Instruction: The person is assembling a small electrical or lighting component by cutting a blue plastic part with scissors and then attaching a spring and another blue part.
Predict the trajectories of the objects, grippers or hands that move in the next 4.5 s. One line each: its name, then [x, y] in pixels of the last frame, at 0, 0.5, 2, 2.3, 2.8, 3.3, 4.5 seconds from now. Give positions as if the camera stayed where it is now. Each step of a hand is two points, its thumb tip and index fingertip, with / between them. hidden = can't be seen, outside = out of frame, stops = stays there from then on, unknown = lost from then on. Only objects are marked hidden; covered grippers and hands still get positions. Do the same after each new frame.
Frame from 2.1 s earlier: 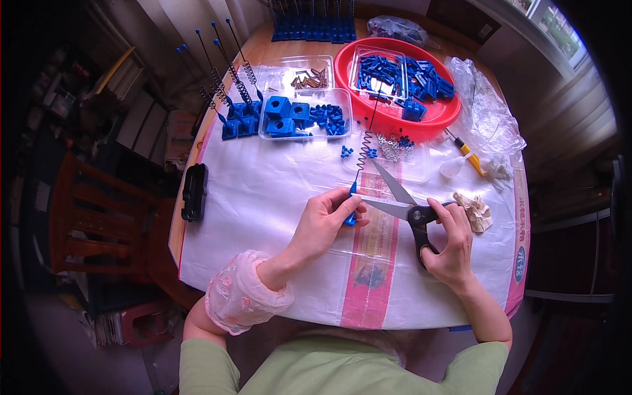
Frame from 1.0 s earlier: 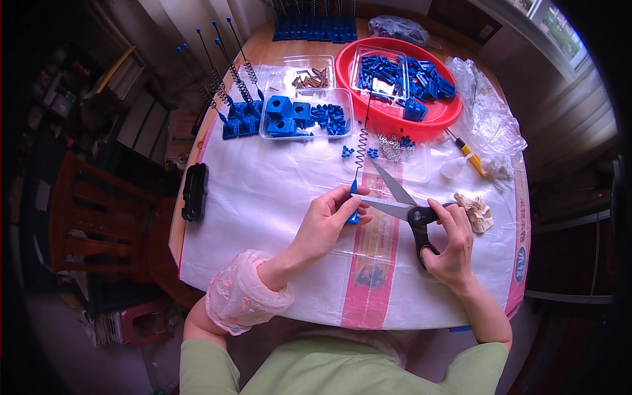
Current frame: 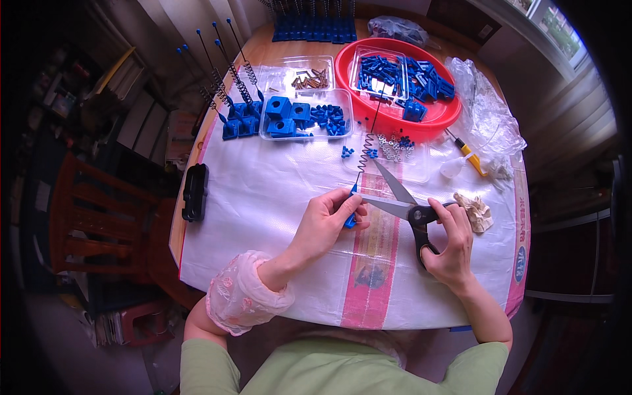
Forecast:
black-handled scissors: [416, 214] [453, 202] [516, 223] stops
crumpled beige cloth: [475, 211] [475, 211] [475, 211] [463, 202] [352, 170] [379, 192] [356, 191]
left hand: [357, 199]/[365, 203] [356, 201]/[364, 189] [341, 188]/[358, 190] [347, 193]/[361, 185] [353, 199]/[364, 189] [353, 199]/[366, 189] [356, 202]/[372, 195]
right hand: [432, 244]/[435, 200] [452, 228]/[469, 189] [516, 238]/[528, 223] [474, 210]/[476, 198] [369, 194]/[358, 175] [391, 208]/[384, 192] [374, 218]/[358, 190]

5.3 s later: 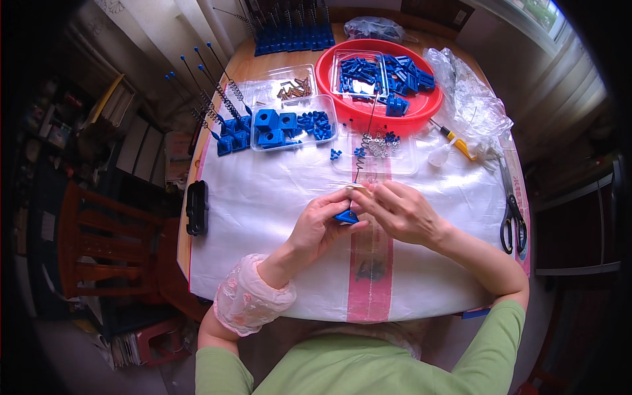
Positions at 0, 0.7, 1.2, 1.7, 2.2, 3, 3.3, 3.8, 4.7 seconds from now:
blue plastic base with spring rod: [354, 182] [339, 191] [345, 194] [350, 194] [356, 206] [388, 204] [392, 212] [379, 217] [374, 207]
crumpled beige cloth: [355, 187] [362, 179] [373, 172] [417, 187] [434, 211] stops
left hand: [346, 198]/[361, 186] [332, 213]/[358, 176] [334, 219]/[369, 185] [353, 205]/[375, 185] [373, 227]/[377, 216] [373, 236]/[374, 195] [370, 242]/[371, 203] [364, 233]/[370, 209] [360, 230]/[369, 219]
right hand: [377, 211]/[359, 190] [379, 198]/[369, 177] [388, 194]/[378, 173] [423, 203]/[420, 188] [386, 218]/[378, 208] [392, 202]/[380, 201] [380, 216]/[373, 215] [383, 212]/[371, 208] [380, 213]/[376, 213]

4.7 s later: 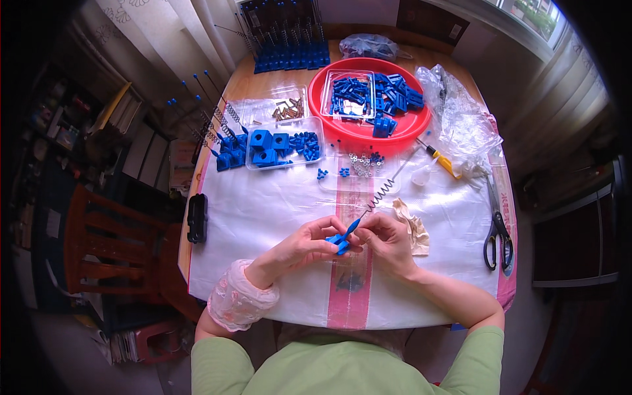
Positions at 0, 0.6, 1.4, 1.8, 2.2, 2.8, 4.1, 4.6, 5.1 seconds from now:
blue plastic base with spring rod: [354, 224] [326, 214] [328, 219] [329, 218] [327, 215] [327, 219] [328, 236] stops
left hand: [339, 245]/[349, 235] [338, 228]/[344, 224] [343, 222]/[347, 223] [340, 225]/[343, 226] [343, 222]/[346, 222] [345, 225]/[348, 225] [354, 245]/[357, 244] stops
right hand: [361, 230]/[357, 229] [367, 223]/[356, 211] [360, 240]/[348, 216] [357, 244]/[345, 220] [361, 232]/[349, 215] [366, 230]/[355, 217] [359, 248]/[366, 247] [363, 237]/[371, 238] [361, 241]/[369, 240]

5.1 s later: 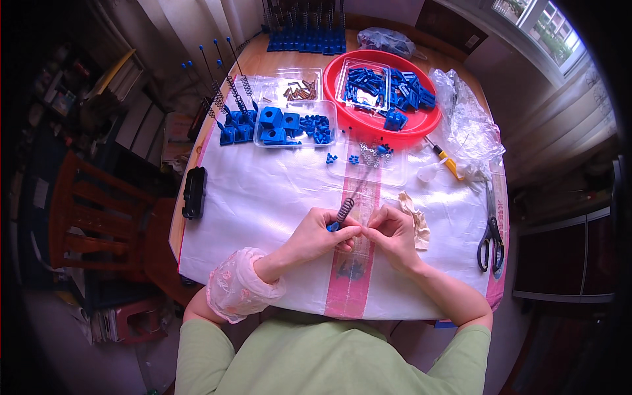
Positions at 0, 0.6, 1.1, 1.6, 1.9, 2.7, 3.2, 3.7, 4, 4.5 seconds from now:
blue plastic base with spring rod: [336, 224] [331, 223] [330, 223] [327, 221] [329, 220] [328, 215] [329, 209] [349, 229] [351, 235] [365, 218]
left hand: [359, 228]/[360, 231] [355, 230]/[355, 232] [359, 229]/[364, 228] [357, 235]/[361, 232] [357, 233]/[362, 229] [355, 235]/[360, 234] [359, 231]/[360, 227] [364, 263]/[363, 258] [369, 259]/[370, 251] [357, 228]/[372, 236]
right hand: [365, 230]/[373, 230] [362, 234]/[371, 232] [365, 233]/[374, 234] [363, 236]/[372, 236] [364, 233]/[373, 234] [360, 238]/[370, 238] [370, 223]/[374, 222] [356, 235]/[351, 226] [355, 238]/[350, 233] [372, 217]/[363, 218]

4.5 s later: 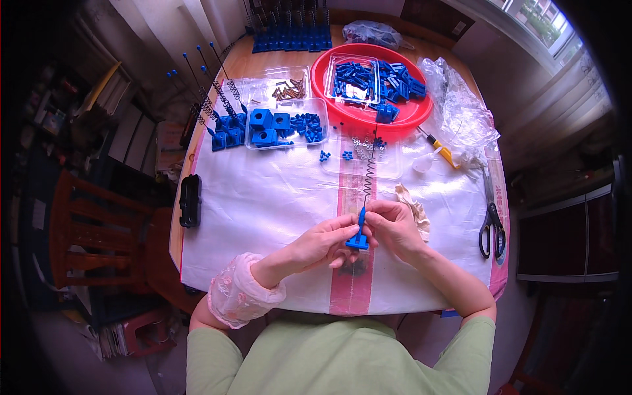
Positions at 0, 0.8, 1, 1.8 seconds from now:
right hand: [370, 212]/[361, 213] [366, 217]/[355, 216] [366, 221]/[354, 221] [364, 224]/[356, 226]

